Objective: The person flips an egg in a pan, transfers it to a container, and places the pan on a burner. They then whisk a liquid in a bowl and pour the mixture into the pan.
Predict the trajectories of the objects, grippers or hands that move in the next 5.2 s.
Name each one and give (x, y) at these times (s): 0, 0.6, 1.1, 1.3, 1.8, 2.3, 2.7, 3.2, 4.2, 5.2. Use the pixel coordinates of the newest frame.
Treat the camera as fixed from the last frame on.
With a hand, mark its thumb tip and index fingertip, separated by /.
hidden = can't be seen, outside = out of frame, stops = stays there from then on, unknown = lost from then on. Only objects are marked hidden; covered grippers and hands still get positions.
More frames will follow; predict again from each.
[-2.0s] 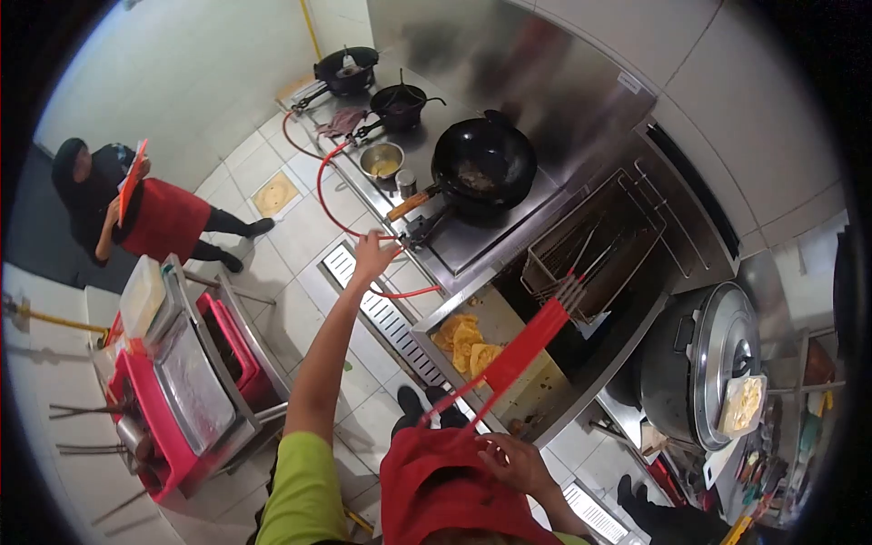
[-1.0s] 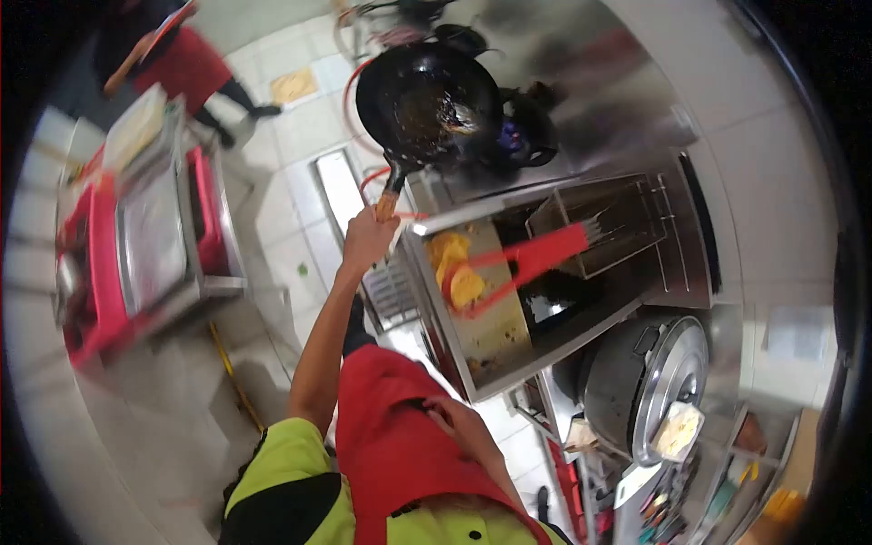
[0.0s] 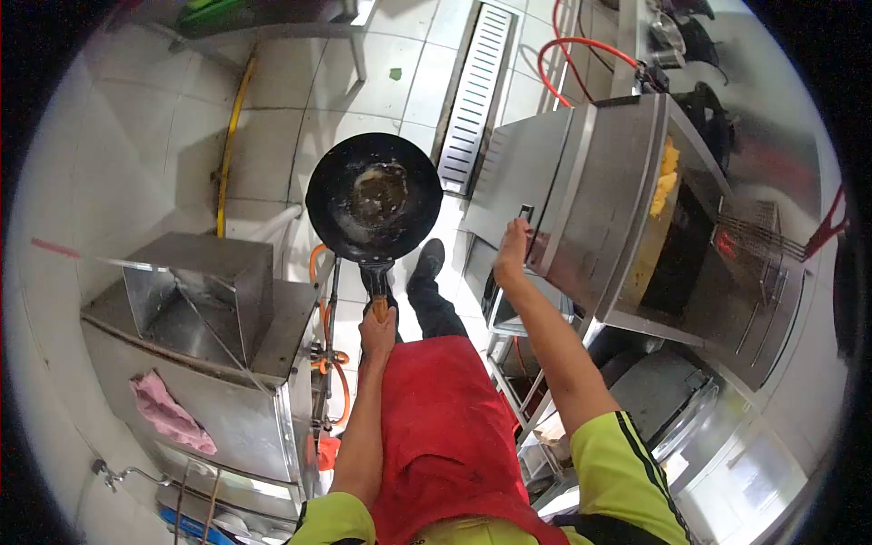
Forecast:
black wok with wooden handle: (375, 198) (364, 245) (373, 264) (373, 265) (399, 235) (444, 184) (455, 173) (452, 175) (485, 174) (489, 170)
stainless steel fryer cabinet door: (516, 177) (509, 184) (494, 178) (494, 140) (452, 105) stops
left hand: (392, 309)/(382, 307) (384, 340)/(376, 336) (385, 356)/(378, 352) (382, 357)/(375, 351) (394, 331)/(386, 325) (424, 271)/(417, 269) (435, 258)/(429, 255) (433, 261)/(427, 258) (453, 256)/(444, 251) (461, 254)/(451, 250)
right hand: (520, 226)/(519, 226) (512, 200)/(512, 203) (460, 228)/(474, 211) (402, 162)/(424, 151) (440, 247)/(442, 235) (519, 159)/(525, 157) (558, 154)/(563, 144) (554, 149)/(555, 146) (550, 151)/(547, 151) (540, 152)/(532, 151)

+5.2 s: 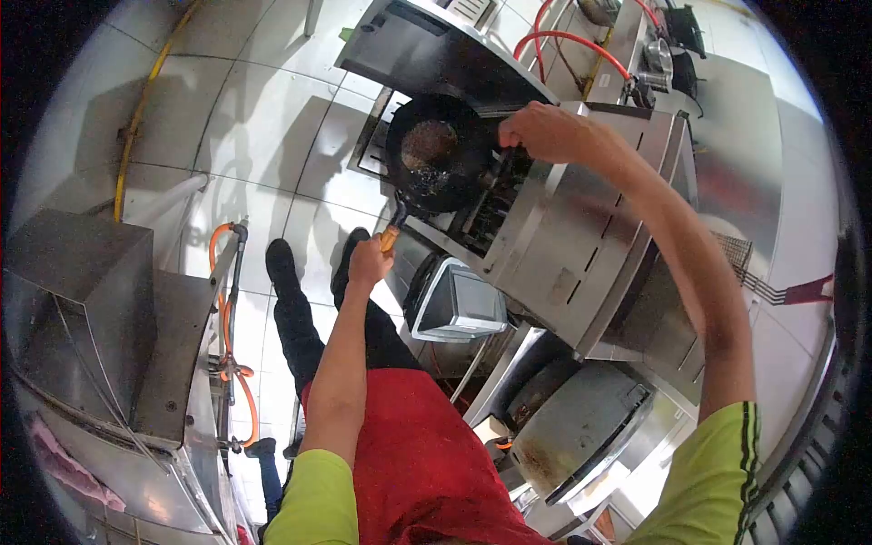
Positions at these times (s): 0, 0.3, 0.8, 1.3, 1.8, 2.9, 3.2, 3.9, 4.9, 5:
right hand: (532, 143)/(520, 139) (560, 338)/(535, 321) (500, 401)/(481, 384) (503, 126)/(503, 125) (508, 129)/(504, 123) (515, 128)/(513, 123) (516, 127)/(517, 123) (514, 125)/(511, 120) (502, 119)/(501, 118) (501, 118)/(500, 117)

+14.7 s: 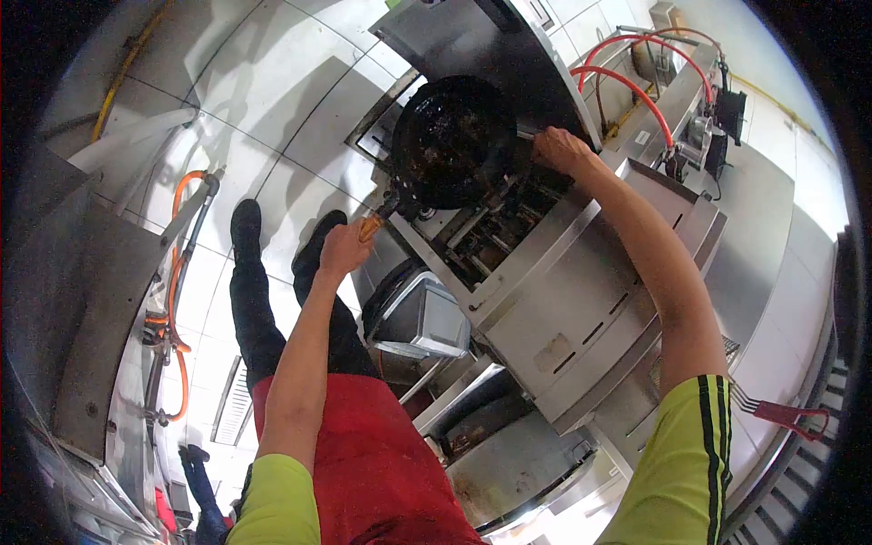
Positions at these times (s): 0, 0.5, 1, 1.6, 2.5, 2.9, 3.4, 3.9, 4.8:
right hand: (540, 150)/(542, 148) (539, 151)/(544, 150) (540, 153)/(542, 152) (538, 150)/(543, 151) (536, 149)/(537, 150) (535, 151)/(536, 151) (531, 146)/(536, 147) (532, 157)/(527, 150) (500, 69)/(509, 64)

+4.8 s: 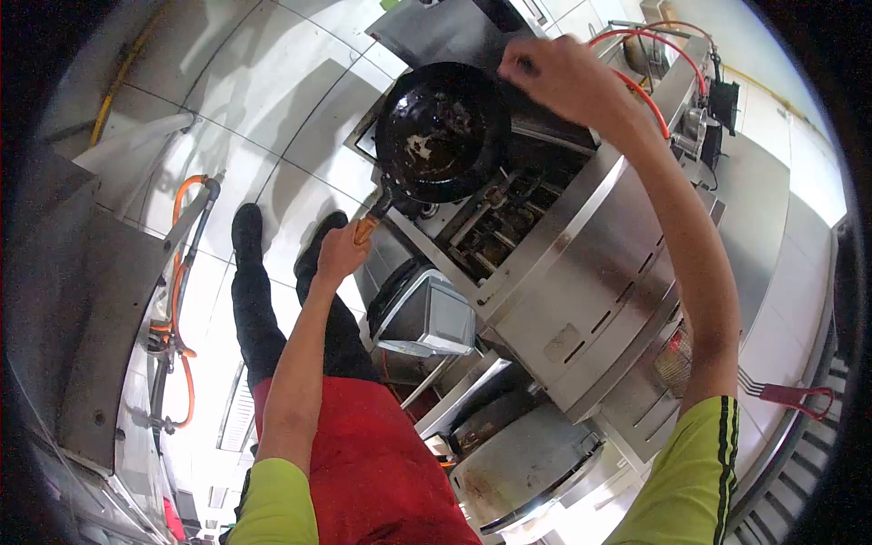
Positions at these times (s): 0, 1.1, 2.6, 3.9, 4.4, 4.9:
black wok with wooden handle: (443, 132) (298, 183) (293, 241) (776, 77) (767, 168) (748, 224)
stainless steel fryer cabinet door: (463, 34) (472, 111) (545, 293) (743, 173) hidden hidden
left hand: (368, 240)/(358, 229) (304, 343)/(296, 339) (296, 431)/(284, 422) unknown
right hand: (504, 66)/(512, 61) (436, 37)/(462, 25) (566, 264)/(561, 227) (747, 176)/(741, 160) (764, 189)/(759, 185) (751, 215)/(747, 217)

